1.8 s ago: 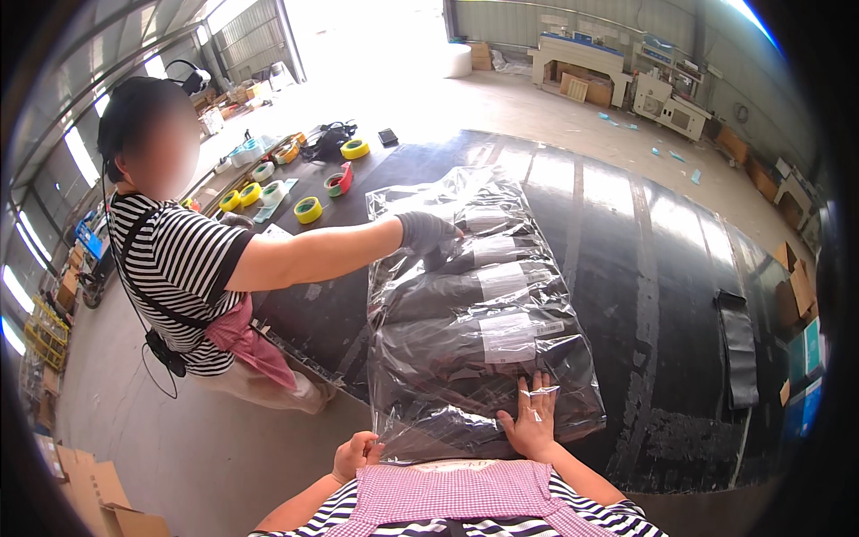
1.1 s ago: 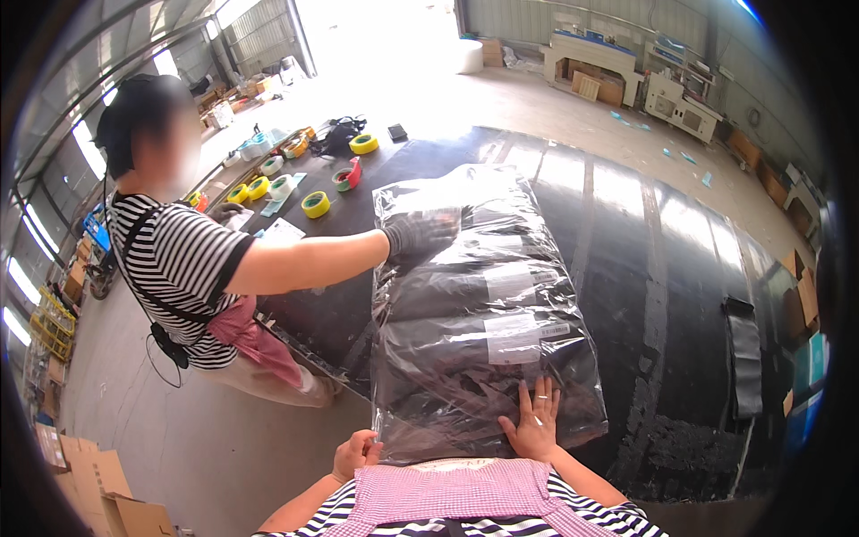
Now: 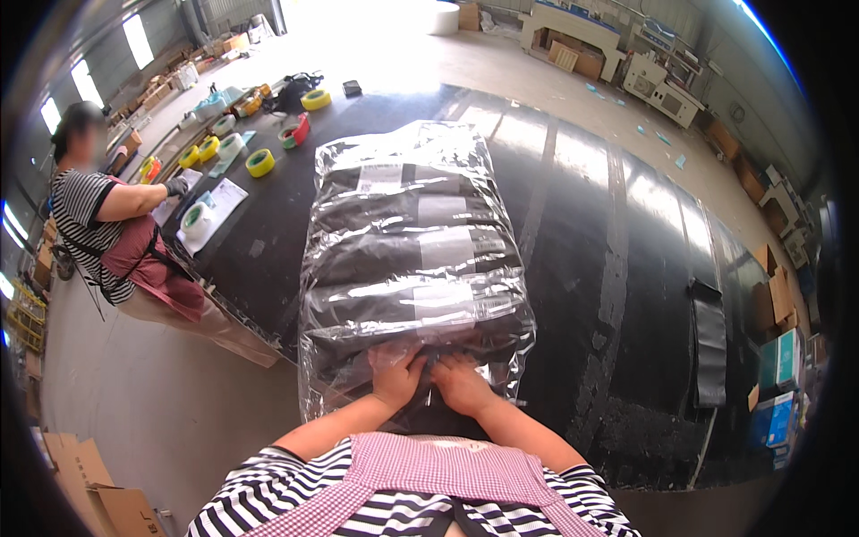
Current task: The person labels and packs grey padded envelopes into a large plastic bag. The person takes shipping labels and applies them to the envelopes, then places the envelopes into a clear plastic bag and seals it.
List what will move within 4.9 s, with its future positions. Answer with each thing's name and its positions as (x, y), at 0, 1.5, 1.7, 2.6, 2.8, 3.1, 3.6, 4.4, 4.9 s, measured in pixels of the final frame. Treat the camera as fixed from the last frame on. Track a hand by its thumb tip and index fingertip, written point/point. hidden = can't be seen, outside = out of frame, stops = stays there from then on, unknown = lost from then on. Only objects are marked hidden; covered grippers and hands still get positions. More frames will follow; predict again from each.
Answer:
large clear plastic bag of grey envelopes: (413, 262) (404, 233) (401, 240) (398, 257) (409, 263) (401, 230) (404, 243) (397, 268) (397, 266)
left hand: (428, 358)/(424, 352) (428, 300)/(436, 301) (419, 299)/(421, 294) (333, 336)/(334, 335) (330, 350)/(332, 348) (331, 314)/(334, 315) (316, 317)/(323, 330) (303, 406)/(300, 401) (304, 407)/(301, 400)
right hand: (436, 381)/(434, 376) (410, 377)/(408, 371) (410, 384)/(410, 380) (481, 334)/(479, 338) (478, 355)/(473, 348) (487, 316)/(482, 318) (492, 325)/(489, 331) (522, 385)/(523, 385) (524, 385)/(523, 386)

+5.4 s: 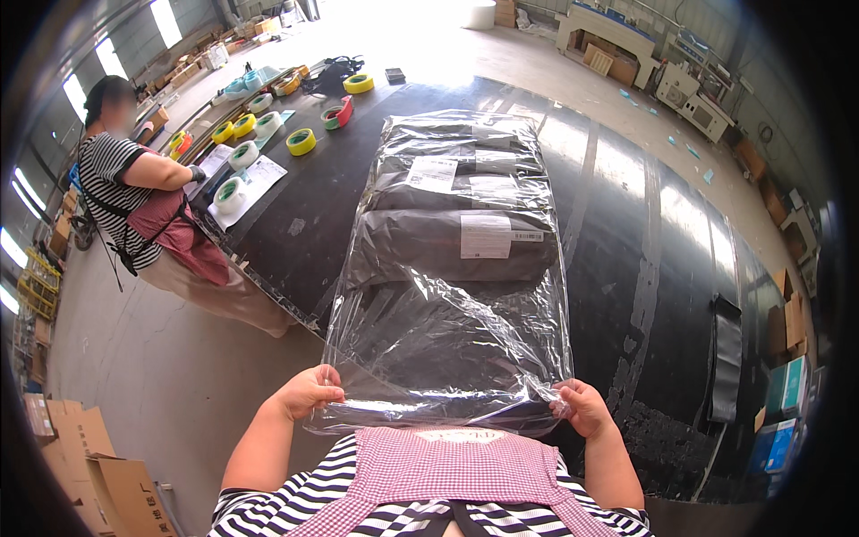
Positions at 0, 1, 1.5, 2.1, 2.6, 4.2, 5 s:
large clear plastic bag of grey envelopes: (451, 255) (458, 239) (458, 223) (462, 217) (467, 208) (442, 213) (442, 205)
thin clear adhesive liner strip: hidden hidden hidden (477, 234) (528, 242) (370, 215) (298, 252)
left hand: (342, 392)/(338, 383) (332, 324)/(343, 327) (346, 276)/(333, 270) (397, 198)/(399, 180) (567, 243)/(562, 239) (266, 190)/(269, 188) (200, 265)/(203, 266)
right hand: (564, 387)/(556, 388) (558, 344)/(547, 346) (562, 275)/(563, 264) (572, 240)/(570, 242) (567, 238)/(561, 244) (519, 223)/(519, 197) (369, 253)/(368, 228)

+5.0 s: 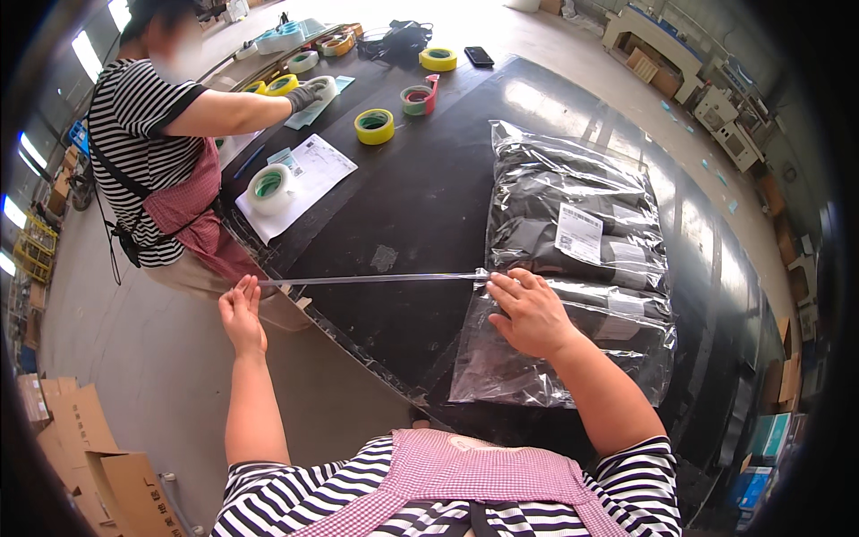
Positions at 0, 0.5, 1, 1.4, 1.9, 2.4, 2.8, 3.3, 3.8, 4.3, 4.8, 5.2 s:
thin clear adhesive liner strip: (369, 279) (299, 324) (315, 386) hidden hidden hidden hidden hidden hidden hidden hidden hidden
left hand: (232, 291)/(236, 292) (227, 383)/(231, 386) (257, 386)/(253, 389) (308, 301)/(303, 288) (538, 330)/(542, 278) (528, 331)/(541, 288) (519, 329)/(537, 286) (405, 312)/(429, 286) (325, 300)/(332, 291) (318, 307)/(333, 307) (321, 305)/(331, 302) (327, 308)/(335, 301)
right hand: (494, 318)/(493, 285) (485, 327)/(495, 298) (527, 322)/(520, 291) (524, 327)/(518, 293) (568, 327)/(576, 296) (658, 308)/(672, 292) (655, 314)/(667, 302) (581, 302)/(610, 272) (399, 311)/(427, 274) (403, 322)/(432, 286) stops

